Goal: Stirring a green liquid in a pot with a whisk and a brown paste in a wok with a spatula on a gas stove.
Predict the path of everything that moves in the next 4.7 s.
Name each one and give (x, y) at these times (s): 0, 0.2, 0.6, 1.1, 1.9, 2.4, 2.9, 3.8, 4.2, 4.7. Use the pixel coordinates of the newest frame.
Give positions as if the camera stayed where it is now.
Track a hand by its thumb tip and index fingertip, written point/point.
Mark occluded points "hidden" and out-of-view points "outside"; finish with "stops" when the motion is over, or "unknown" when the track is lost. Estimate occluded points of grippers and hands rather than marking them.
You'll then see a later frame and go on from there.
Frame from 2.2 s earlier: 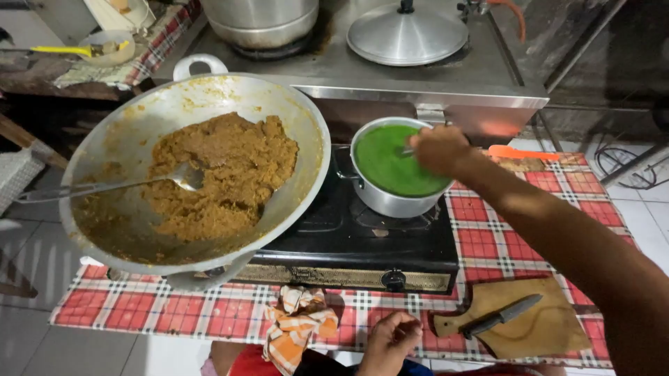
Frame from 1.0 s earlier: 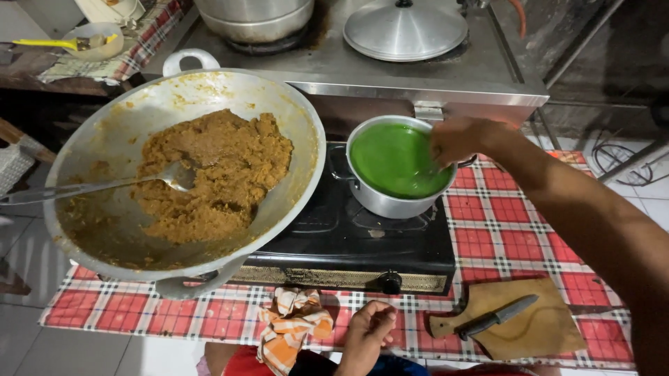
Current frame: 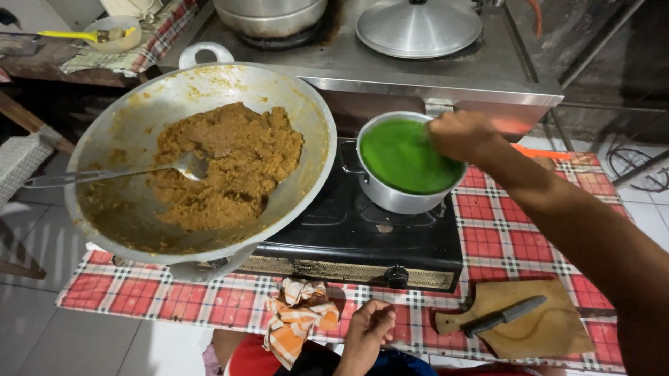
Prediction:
metal wire whisk: (425, 142) (406, 157) (436, 167) (437, 138) (419, 140) (446, 163) (406, 141) (467, 123) (439, 162) (442, 177)
right hand: (425, 138)/(443, 146) (418, 157)/(414, 160) (446, 164)/(443, 161) (434, 135)/(434, 132) (420, 137)/(437, 142) (457, 160)/(445, 159) (421, 144)/(415, 134) (499, 158)/(489, 130) (457, 176)/(456, 165) (457, 180)/(450, 177)

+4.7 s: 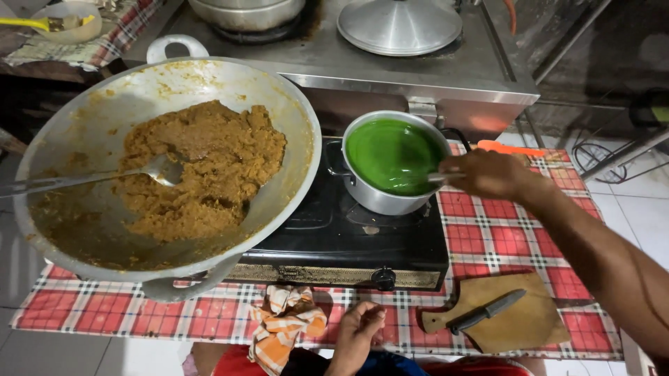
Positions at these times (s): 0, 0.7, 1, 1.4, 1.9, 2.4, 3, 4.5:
metal wire whisk: (432, 178) (407, 172) (424, 143) (422, 173) (395, 155) (424, 140) (440, 169) (482, 106)
right hand: (447, 181)/(439, 178) (414, 169)/(415, 170) (432, 144)/(438, 137) (434, 170)/(436, 175) (407, 159)/(403, 152) (427, 142)/(424, 130) (448, 168)/(445, 167) (514, 135)/(509, 107)

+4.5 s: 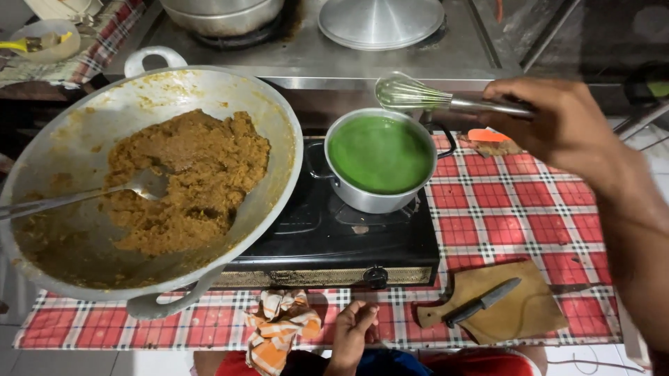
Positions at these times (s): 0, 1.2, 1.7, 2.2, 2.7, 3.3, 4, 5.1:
metal wire whisk: (452, 101) (406, 191) (392, 158) (348, 149) (353, 158) (361, 131) (364, 133) (385, 169)
left hand: (376, 310)/(377, 311) (416, 224)/(426, 227) (380, 193)/(379, 191) (335, 157)/(326, 168) (339, 158)/(328, 161) (345, 138)/(344, 143) (347, 139)/(347, 147) (388, 175)/(362, 167)
right hand: (486, 129)/(479, 100) (404, 240)/(415, 201) (405, 255)/(433, 209) (426, 268)/(430, 247) (430, 267)/(432, 250) (438, 284)/(435, 277) (429, 286)/(427, 278) (410, 287)/(410, 287)

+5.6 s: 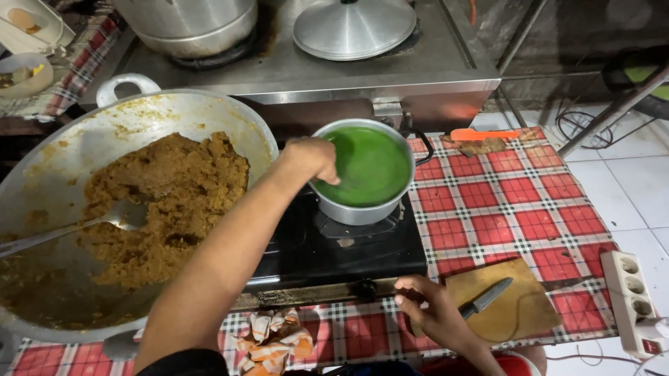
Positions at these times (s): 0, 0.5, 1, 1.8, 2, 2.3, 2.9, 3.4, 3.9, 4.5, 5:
metal wire whisk: (338, 182) (336, 181) (340, 137) (361, 170) (350, 142) (356, 181) (329, 187) (368, 155) (329, 194) (347, 178) (364, 163)
left hand: (338, 187)/(319, 164) (341, 181)/(324, 162) (338, 175)/(321, 159) (362, 172)/(339, 161) (333, 158)/(329, 164) (356, 183)/(333, 182) (334, 189)/(315, 169) (372, 157)/(347, 159) (335, 192)/(315, 173) (334, 156)/(323, 153) (365, 169)/(341, 172)
right hand: (397, 299)/(395, 289) (399, 300)/(397, 297) (401, 301)/(399, 295) (400, 303)/(399, 296) (401, 305)/(400, 297) (401, 305)/(399, 296) (398, 306)/(395, 294) (409, 308)/(406, 298) (399, 306)/(396, 295) stops

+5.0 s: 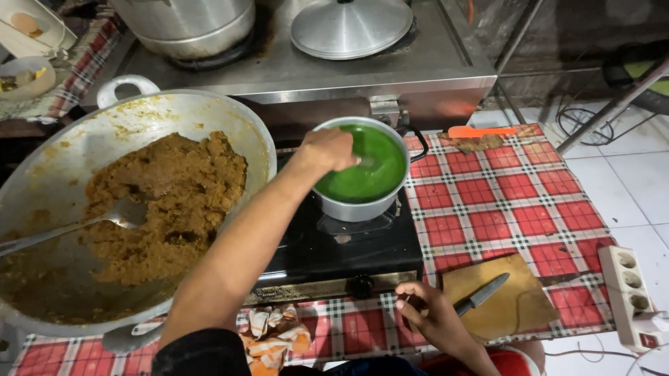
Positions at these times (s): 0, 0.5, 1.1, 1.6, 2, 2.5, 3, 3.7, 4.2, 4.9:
metal wire whisk: (359, 160) (329, 126) (313, 141) (319, 155) (309, 121) (308, 151) (317, 167) (313, 132) (313, 151) (314, 150)
left hand: (360, 165)/(337, 169) (329, 130)/(299, 144) (303, 153)/(293, 176) (314, 163)/(293, 187) (304, 133)/(282, 144) (308, 158)/(285, 173) (318, 172)/(291, 194) (305, 149)/(277, 150) (309, 162)/(285, 170) (305, 168)/(291, 179)
right hand: (397, 303)/(396, 291) (398, 306)/(395, 296) (395, 320)/(393, 313) (395, 320)/(393, 309) (393, 318)/(391, 310) (393, 315)/(392, 304) (391, 316)/(388, 310) (387, 316)/(389, 318) (386, 318)/(384, 313) (383, 321)/(382, 321)

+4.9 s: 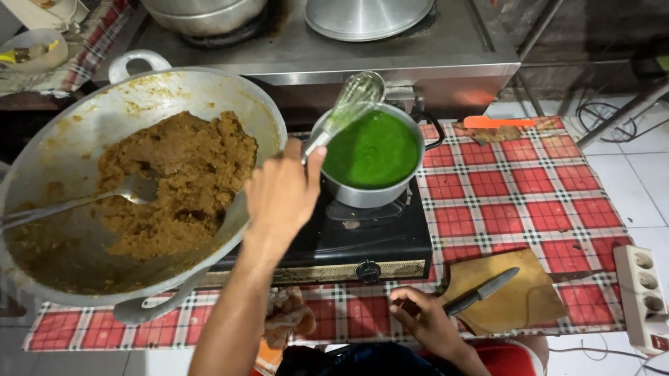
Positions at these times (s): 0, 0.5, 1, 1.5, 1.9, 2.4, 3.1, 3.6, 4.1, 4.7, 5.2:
metal wire whisk: (328, 132) (333, 144) (339, 154) (338, 150) (335, 167) (355, 174) (333, 179) (339, 182) (338, 188) (333, 181) (338, 185)
left hand: (319, 150)/(303, 162) (322, 163)/(310, 169) (332, 173)/(325, 187) (331, 172)/(330, 188) (326, 183)/(326, 196) (347, 195)/(350, 197) (331, 210)/(348, 206) (336, 213)/(353, 213) (333, 222)/(358, 217) (336, 216)/(351, 214) (339, 221)/(353, 215)
right hand: (389, 309)/(389, 309) (389, 314)/(386, 308) (385, 315)/(382, 308) (385, 317)/(384, 315) (383, 311)/(383, 312) (380, 317)/(379, 318) (379, 321)/(378, 318) (378, 328)/(376, 324) (377, 325)/(377, 322) (376, 322)/(378, 322) (376, 328)/(375, 324)

